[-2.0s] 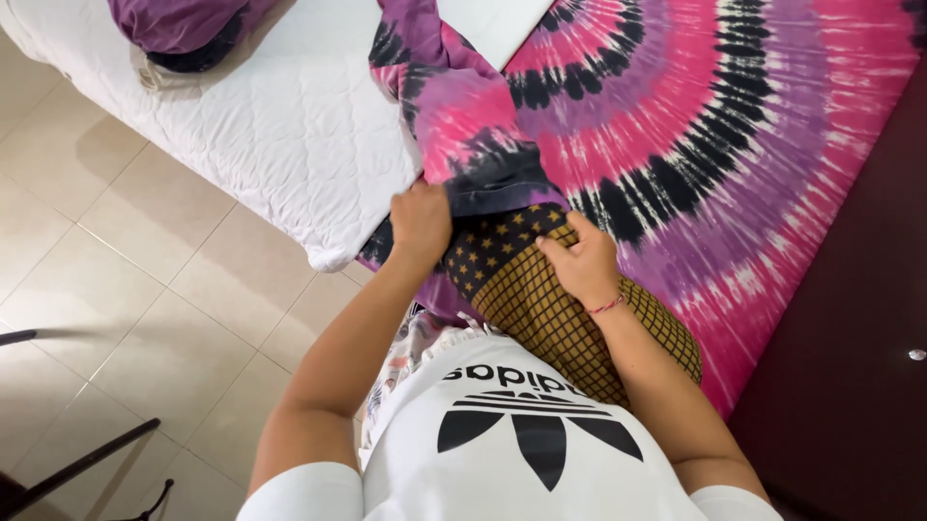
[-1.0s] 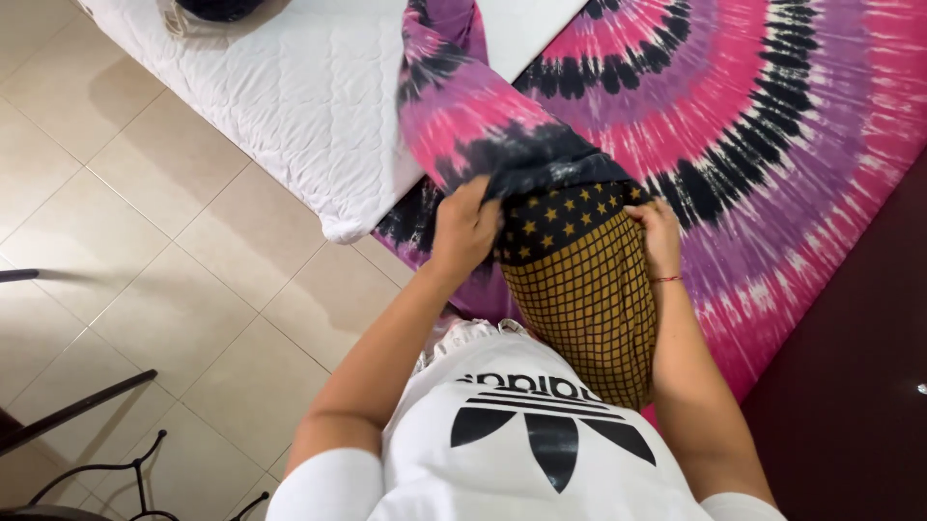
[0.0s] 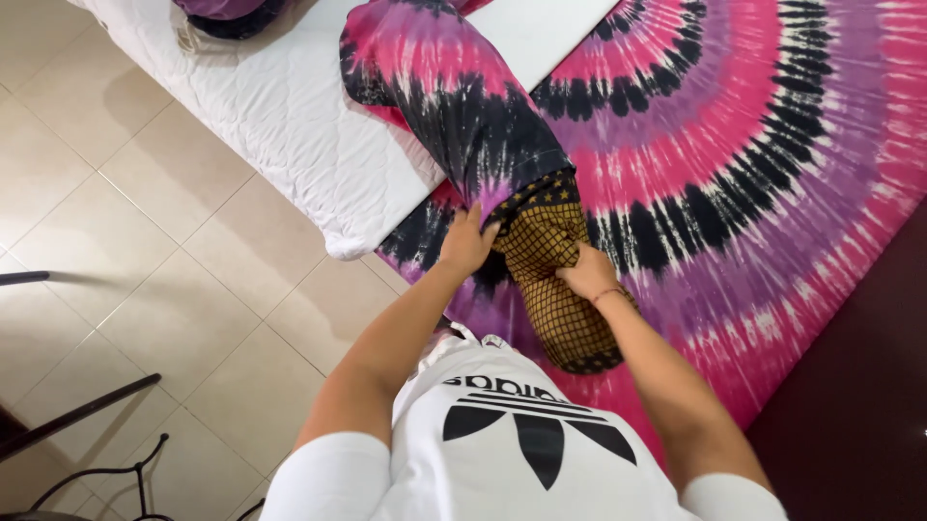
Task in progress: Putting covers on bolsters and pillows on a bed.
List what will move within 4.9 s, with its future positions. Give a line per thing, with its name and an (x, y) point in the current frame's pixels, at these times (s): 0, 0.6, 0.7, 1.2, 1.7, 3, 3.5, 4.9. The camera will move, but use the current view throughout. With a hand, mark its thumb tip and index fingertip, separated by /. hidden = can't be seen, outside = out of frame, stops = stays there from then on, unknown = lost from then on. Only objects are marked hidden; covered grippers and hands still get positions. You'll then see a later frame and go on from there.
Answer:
yellow and black checked bolster: (553, 268) (561, 307) (555, 294) (550, 313) (572, 311) (540, 312) (636, 244) (567, 276)
pink, purple and black tie-dye bolster cover: (449, 101) (461, 90) (458, 80) (502, 84) (538, 127) (478, 113) (584, 90) (529, 97)
left hand: (497, 226)/(475, 200) (547, 180)/(549, 176) (539, 160)/(542, 148) (573, 195)/(574, 194) (527, 263)/(516, 258) (585, 183)/(583, 177) (533, 187)/(537, 171) (552, 200)/(552, 188)
right hand: (558, 273)/(568, 252) (562, 273)/(579, 233) (560, 279)/(580, 240) (546, 266)/(556, 239) (596, 279)/(609, 254) (537, 301)/(548, 269) (560, 248)/(556, 242) (585, 279)/(622, 256)

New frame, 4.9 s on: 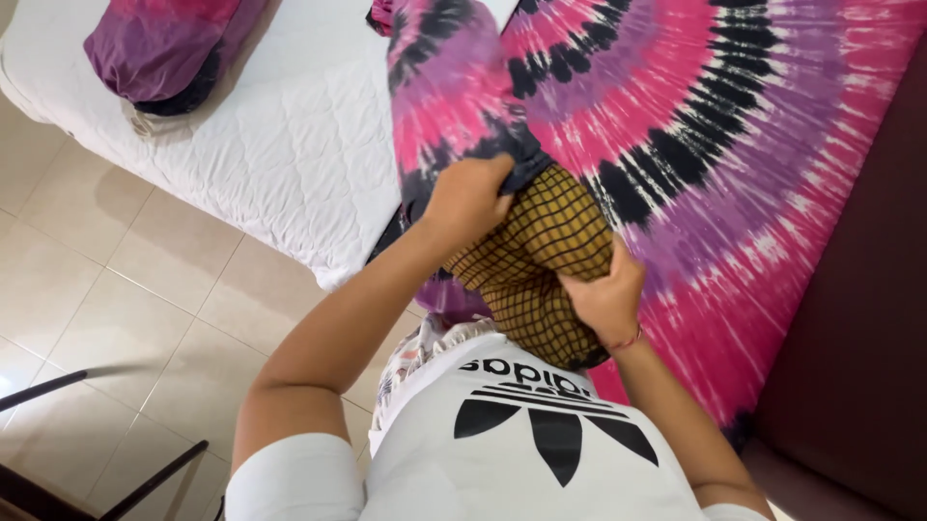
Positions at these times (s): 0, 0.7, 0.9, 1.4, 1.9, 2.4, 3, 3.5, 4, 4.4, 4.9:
yellow and black checked bolster: (543, 260) (547, 282) (550, 276) (574, 281) (530, 278) (535, 250) (514, 266) (511, 287) (494, 282) (469, 300) (496, 288)
pink, purple and black tie-dye bolster cover: (456, 101) (456, 115) (457, 112) (484, 138) (380, 121) (387, 136) (371, 132) (358, 154) (381, 156) (335, 161) (362, 141)
left hand: (509, 192)/(506, 181) (544, 220)/(542, 215) (505, 225)/(525, 181) (481, 251)/(476, 250) (574, 166)/(560, 172) (477, 246)/(443, 214) (449, 232)/(424, 198) (477, 240)/(475, 214) (461, 329)/(457, 324) (401, 243)/(375, 211) (498, 186)/(496, 179)
right hand: (561, 259)/(590, 227) (533, 283)/(553, 265) (549, 278)/(572, 259) (591, 274)/(618, 245) (555, 204)/(555, 183) (504, 260)/(558, 221) (523, 261)/(536, 228) (522, 251)/(517, 223) (519, 253)/(518, 226) (476, 288)/(473, 253) (486, 243)/(502, 229)

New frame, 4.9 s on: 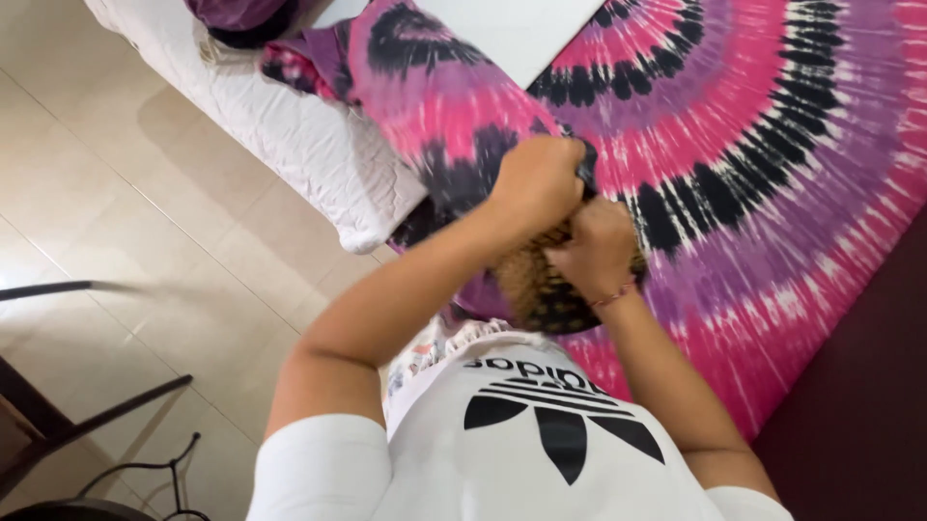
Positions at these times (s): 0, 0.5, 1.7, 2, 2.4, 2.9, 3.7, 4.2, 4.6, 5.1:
yellow and black checked bolster: (547, 282) (661, 281) (728, 295) (740, 314) (725, 380) (706, 346) (750, 366) (777, 349) (704, 346) (724, 361)
pink, purple and black tie-dye bolster cover: (442, 109) (484, 149) (532, 171) (541, 184) (569, 227) (530, 199) (562, 220) (593, 223) (535, 231) (546, 238)
left hand: (569, 179)/(569, 172) (545, 306)/(560, 275) (449, 110)/(444, 111) (461, 132)/(458, 131) (479, 127)/(476, 126) (601, 271)/(603, 254) (469, 191)/(464, 206) (472, 137)/(455, 156) (532, 188)/(528, 189) (553, 256)/(551, 262)
right hand: (546, 235)/(567, 224) (639, 331)/(641, 321) (662, 292)/(679, 308) (672, 300)/(666, 304) (772, 331)/(771, 326) (690, 308)/(700, 304) (722, 327)/(743, 338) (736, 343)/(735, 343) (661, 299)/(665, 311) (691, 316)/(686, 320)

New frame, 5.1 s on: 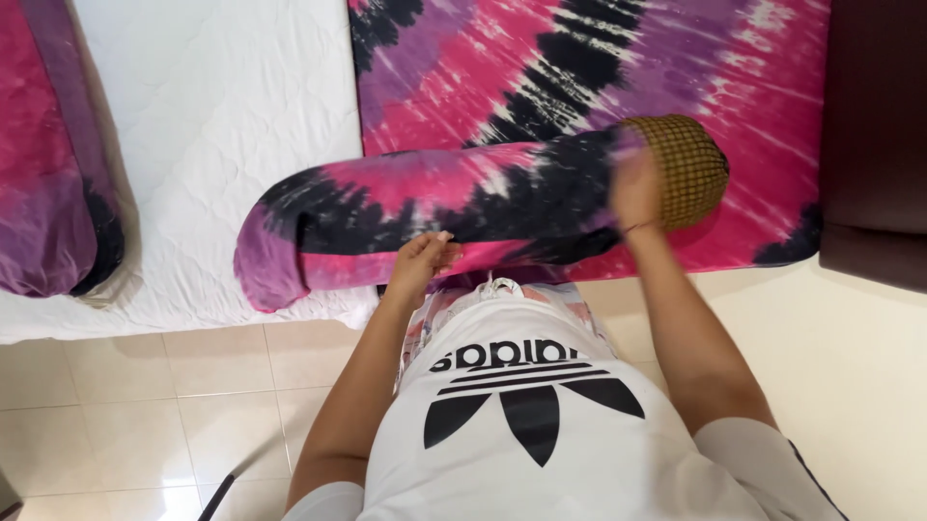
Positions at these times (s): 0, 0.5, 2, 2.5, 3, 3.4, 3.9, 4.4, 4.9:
yellow and black checked bolster: (684, 171) (707, 157) (666, 228) (677, 189) (699, 159) (611, 231) (674, 203) (680, 172) (670, 200)
pink, purple and black tie-dye bolster cover: (442, 210) (466, 207) (458, 177) (436, 183) (452, 144) (410, 217) (425, 219) (437, 217) (426, 210)
left hand: (443, 236)/(452, 237) (401, 242)/(416, 263) (435, 208)/(409, 159) (318, 209)/(351, 218) (361, 172)/(367, 181) (332, 169)/(319, 154) (424, 209)/(390, 173) (360, 222)/(295, 216) (345, 247)/(354, 253)
right hand: (619, 157)/(622, 162) (668, 179)/(686, 178) (711, 148)/(711, 154) (612, 246)/(615, 241) (635, 215)/(637, 204) (610, 136)/(608, 137) (646, 157)/(651, 149) (672, 184)/(695, 178) (615, 258)/(622, 276)

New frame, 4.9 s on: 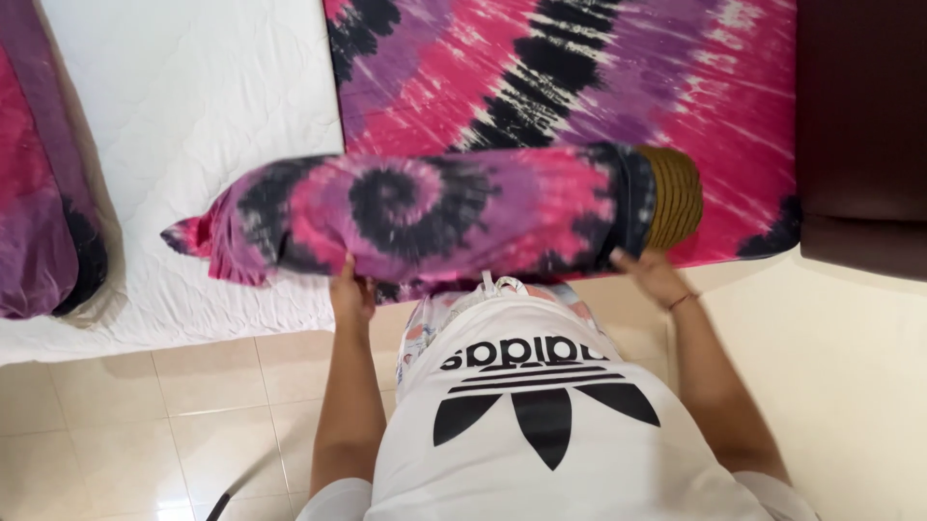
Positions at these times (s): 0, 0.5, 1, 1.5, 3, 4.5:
yellow and black checked bolster: (672, 197) (606, 221) (657, 154) (678, 158) (621, 181) (618, 205)
pink, purple and black tie-dye bolster cover: (427, 214) (387, 212) (424, 197) (441, 200) (381, 196) (376, 221)
left hand: (347, 253)/(355, 259) (278, 173)/(285, 164) (402, 209)/(414, 212) (357, 234)/(368, 254) (397, 211)/(416, 222) (383, 199)/(395, 195)
right hand: (619, 257)/(626, 274) (583, 158)/(582, 171) (649, 164)/(658, 172) (692, 182)/(691, 200) (590, 176)/(591, 176) (561, 192)/(573, 176)

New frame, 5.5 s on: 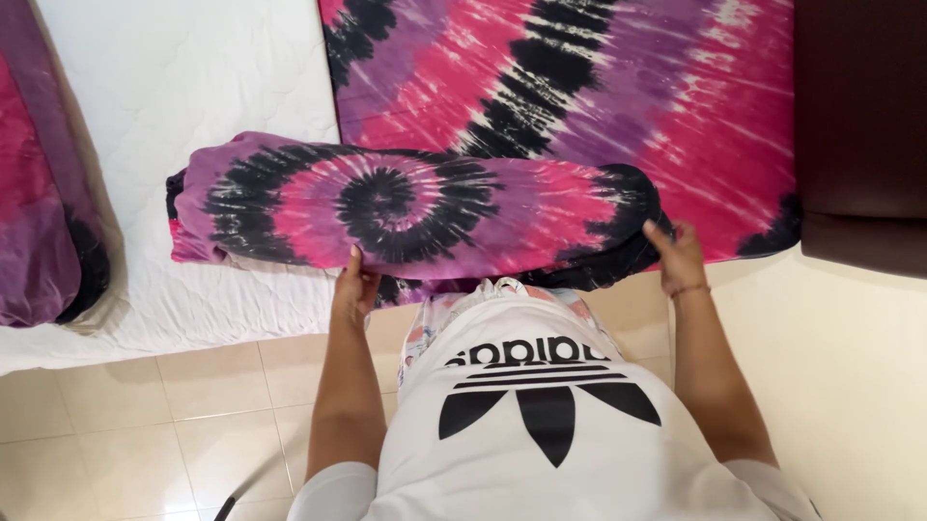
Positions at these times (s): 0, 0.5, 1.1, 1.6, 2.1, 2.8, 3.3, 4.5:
pink, purple and black tie-dye bolster cover: (420, 213) (423, 177) (384, 206) (406, 208) (401, 197) (345, 207) (348, 194) (341, 187)
left hand: (350, 246)/(367, 250) (331, 197)/(334, 201) (402, 201)/(405, 192) (371, 218)/(379, 235) (346, 216)/(354, 215) (329, 172)/(327, 161) (291, 223)/(262, 243) (347, 187)/(324, 171)
right hand: (646, 225)/(659, 217) (674, 216)/(664, 202) (603, 169)/(606, 176) (677, 182)/(671, 191) (610, 295)/(607, 285) (553, 191)/(553, 199) (562, 199)/(562, 193) (558, 185)/(557, 196)

